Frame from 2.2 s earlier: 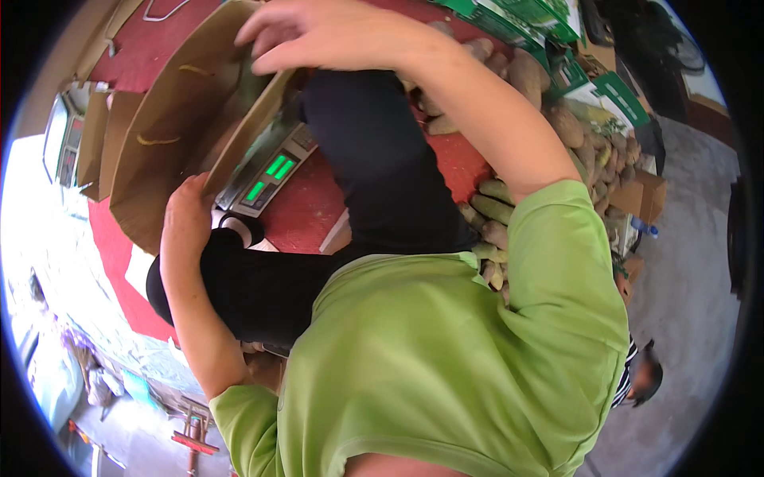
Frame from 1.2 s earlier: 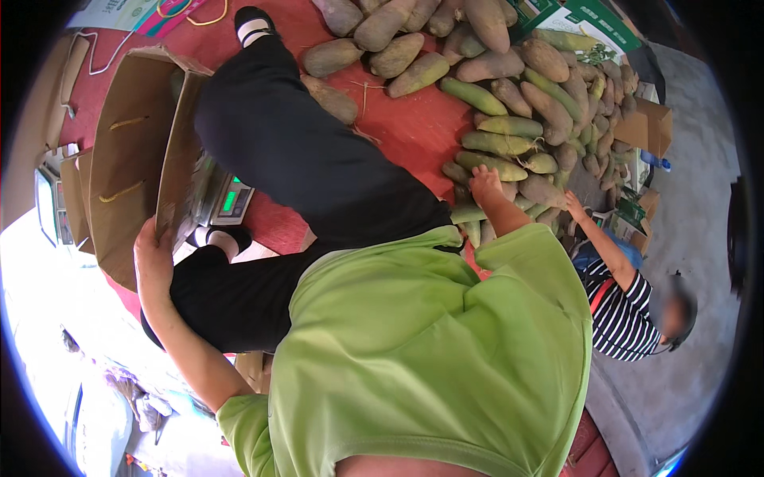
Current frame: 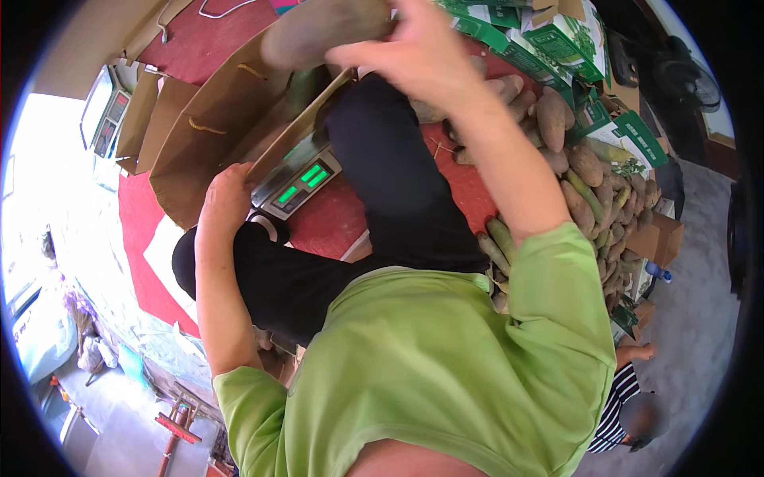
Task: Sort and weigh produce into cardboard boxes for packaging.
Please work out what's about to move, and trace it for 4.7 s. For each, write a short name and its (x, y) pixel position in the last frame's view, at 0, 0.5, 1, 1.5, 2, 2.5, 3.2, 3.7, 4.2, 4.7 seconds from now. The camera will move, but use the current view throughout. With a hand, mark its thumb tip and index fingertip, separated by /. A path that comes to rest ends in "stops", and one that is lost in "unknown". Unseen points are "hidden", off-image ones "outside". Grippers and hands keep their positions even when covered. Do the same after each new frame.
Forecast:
open cardboard box with yellow rope handles: (239, 131) (249, 120) (248, 114) (246, 116) (243, 115) (247, 119) (234, 125) (250, 114) (237, 115) (239, 117)
plump brown radish: (325, 30) (288, 93) stops
yellow-green radish: hidden hidden (504, 239) (504, 239) (496, 236) (474, 112) (247, 138) stops
long curved dark green radish: hidden hidden (497, 251) (497, 251) (497, 251) (497, 251) (497, 251) (497, 251) (497, 256) (483, 221)
left hand: (248, 183)/(251, 166) (244, 187)/(248, 169) (241, 187)/(244, 168) (235, 189)/(242, 168) (231, 191)/(238, 174) (247, 186)/(250, 168) (247, 186)/(251, 167) (245, 182)/(245, 167) (229, 190)/(233, 181) (232, 187)/(235, 177)
right hand: (344, 46)/outside (381, 73)/(377, 57) (510, 204)/(513, 196) (506, 263)/(518, 249) (492, 259)/(510, 249) (479, 147)/(493, 123) (242, 117)/(230, 89) (494, 190)/(495, 183) (469, 252)/(489, 234) (463, 221)/(482, 202)

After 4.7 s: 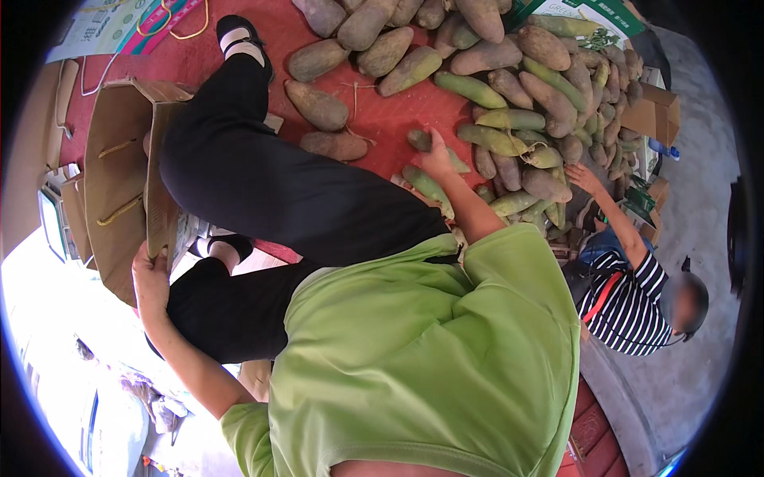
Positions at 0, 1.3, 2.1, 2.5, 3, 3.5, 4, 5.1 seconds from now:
long curved dark green radish: (436, 149) (374, 121) (332, 81) (332, 81) (332, 81) (332, 81) (332, 81) (341, 72)
large light green radish: (426, 187) (426, 187) (426, 187) (416, 179) (419, 176) (359, 77) (23, 243) (159, 177)
right hand: (417, 153)/(432, 125) (404, 150)/(410, 131) (366, 105)/(371, 92) (416, 191)/(426, 171) (416, 187)/(421, 161) (390, 82)/(398, 42) (64, 154)/(44, 106) (331, 76)/(344, 53)

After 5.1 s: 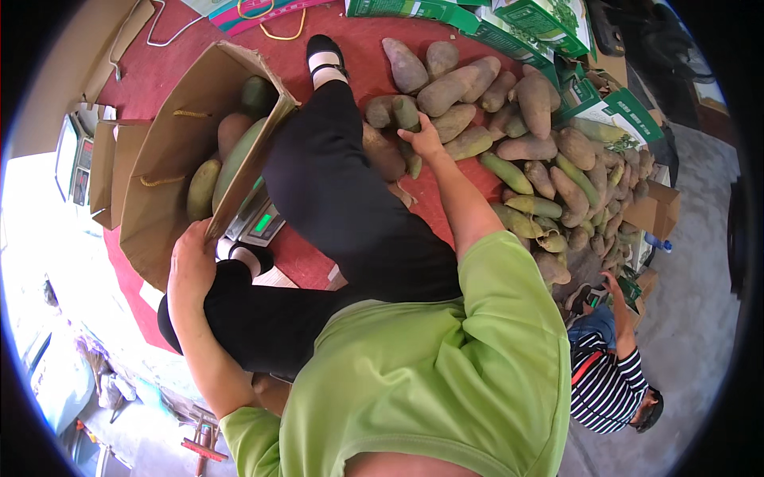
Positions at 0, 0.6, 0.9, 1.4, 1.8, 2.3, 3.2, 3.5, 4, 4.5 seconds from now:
open cardboard box with yellow rope handles: (201, 161) (200, 162) (197, 163) (196, 163) (200, 164) (201, 163) (189, 170) (194, 175) (199, 183) (199, 184)
long curved dark green radish: (408, 129) (427, 142) (423, 144) (436, 155) (436, 161) (435, 162) (450, 130) (440, 40) (435, 100) (437, 119)
right hand: (398, 130)/(413, 112) (436, 144)/(427, 107) (426, 154)/(424, 110) (461, 131)/(430, 118) (458, 130)/(435, 125) (454, 132)/(433, 129) (433, 123)/(444, 91) (427, 34)/outside (400, 95)/(422, 58) (409, 126)/(424, 102)

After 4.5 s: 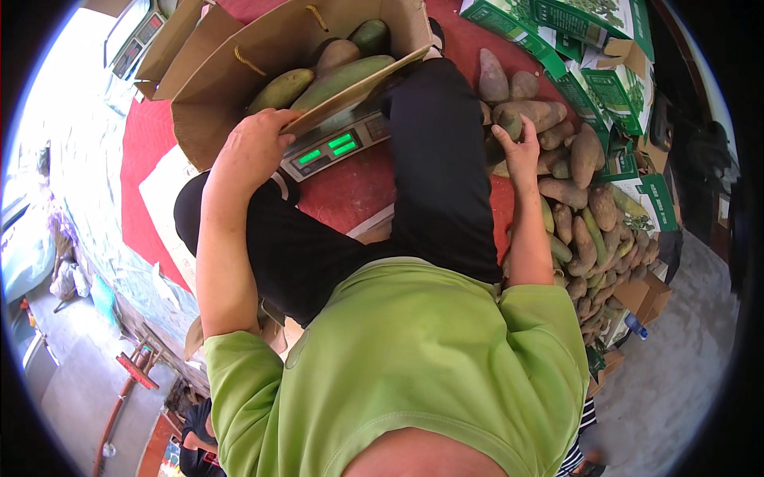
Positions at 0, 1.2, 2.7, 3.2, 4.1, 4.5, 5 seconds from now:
open cardboard box with yellow rope handles: (301, 78) (297, 75) (304, 76) (327, 64) (335, 58) (313, 66) (279, 74)
plump brown radish: (338, 56) (338, 56) (338, 56) (338, 56) (338, 56) (338, 56) (312, 64)
yellow-green radish: (282, 92) (282, 92) (282, 92) (282, 92) (282, 92) (282, 92) (262, 102)
long curved dark green radish: (503, 135) (271, 84) (271, 84) (271, 84) (271, 84) (271, 84) (243, 94)
large light green radish: (343, 82) (343, 82) (343, 82) (343, 82) (343, 82) (343, 82) (300, 101)
cardboard box with green and white lid flap: hidden (173, 351) (173, 351) (227, 337) (232, 345) (231, 359) (231, 359)
left hand: (289, 137)/(295, 114) (258, 139)/(256, 117) (199, 133)/(196, 154) (256, 241)/(249, 242) (247, 250)/(247, 248) (201, 132)/(198, 151) (179, 151)/(184, 157)
right hand: (495, 126)/(511, 113) outside (406, 13)/(425, 12) (413, 6)/(425, 7) (425, 5)/(438, 5) (420, 8)/(436, 7) outside/(400, 0)

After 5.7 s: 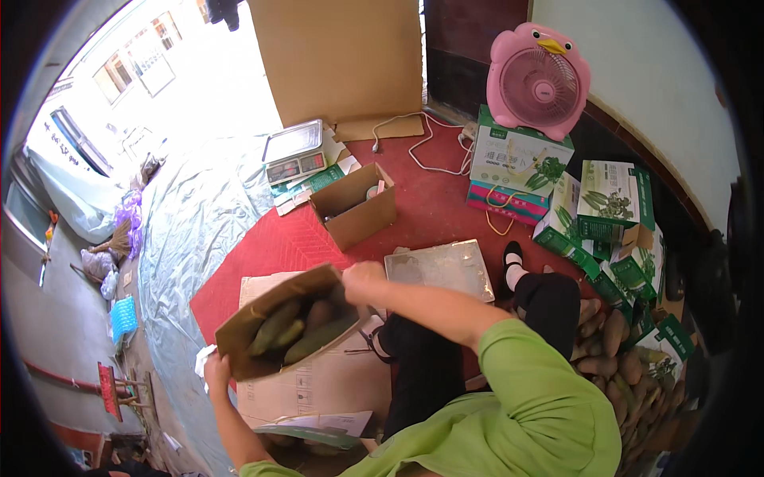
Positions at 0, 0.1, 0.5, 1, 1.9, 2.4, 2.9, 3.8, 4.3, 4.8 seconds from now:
open cardboard box with yellow rope handles: (292, 322) (277, 349) (294, 406) stops
plump brown radish: (319, 314) (309, 340) hidden hidden hidden hidden hidden hidden hidden hidden
yellow-green radish: (286, 334) (279, 357) hidden hidden hidden hidden hidden hidden hidden hidden
long curved dark green radish: (275, 327) (267, 350) (280, 392) (291, 390) hidden hidden hidden hidden hidden hidden
large light green radish: (320, 339) (308, 365) (314, 413) (321, 411) hidden hidden hidden hidden hidden hidden
green and white printed radish box: (615, 203) (615, 203) (615, 203) (615, 203) (615, 203) (615, 203) (608, 203) (620, 228) (614, 260) (511, 183)
left hand: (227, 355)/(224, 358) (222, 378)/(216, 382) (232, 409)/(228, 410) (232, 370)/(228, 368) (356, 273)/(358, 263) (440, 284)/(441, 276) (437, 285)/(437, 277) (438, 291)/(439, 282) (435, 292)/(434, 283) (431, 291)/(429, 283)
right hand: (355, 290)/(355, 285) (340, 322)/(339, 316) (341, 377)/(341, 374) (318, 343)/(318, 343) (554, 248)/(551, 251) (615, 253)/(616, 251) (626, 225)/(634, 231) (637, 242)/(635, 252) (654, 245)/(659, 255) (580, 204)/(590, 207)

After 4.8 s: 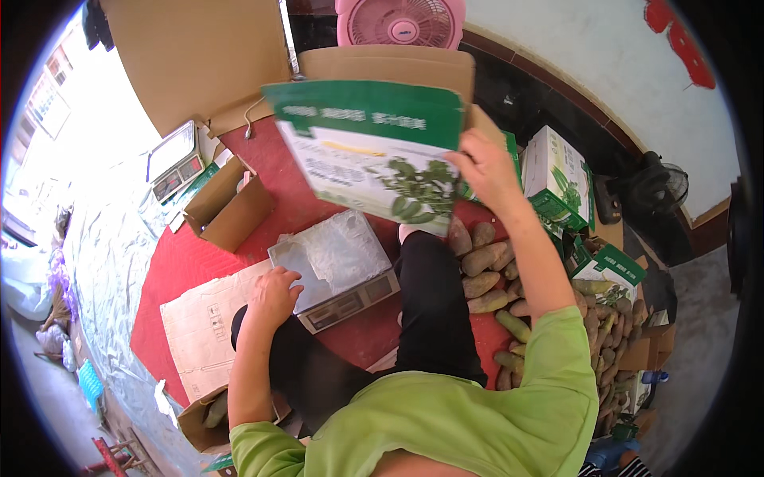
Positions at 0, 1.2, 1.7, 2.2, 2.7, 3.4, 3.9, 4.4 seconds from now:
green and white printed radish box: (376, 143) (322, 226) (313, 237) stops
dusty green-brown radish: (487, 302) (487, 302) (487, 302) (487, 302) (489, 300) (473, 325) (470, 250) (350, 211)
left hand: (301, 288)/(298, 279) (282, 265)/(281, 238) (282, 274)/(272, 264) (281, 269)/(270, 265) (275, 275)/(268, 272) (281, 275)/(279, 273) (293, 282)/(291, 278) (295, 281)/(294, 276)
right hand: (448, 156)/(464, 157) (453, 323)/(451, 321) (445, 353)/(446, 352) (478, 319)/(484, 320) (477, 303)/(476, 310) (470, 336)/(474, 337) (476, 278)/(485, 260) (360, 226)/(354, 195)

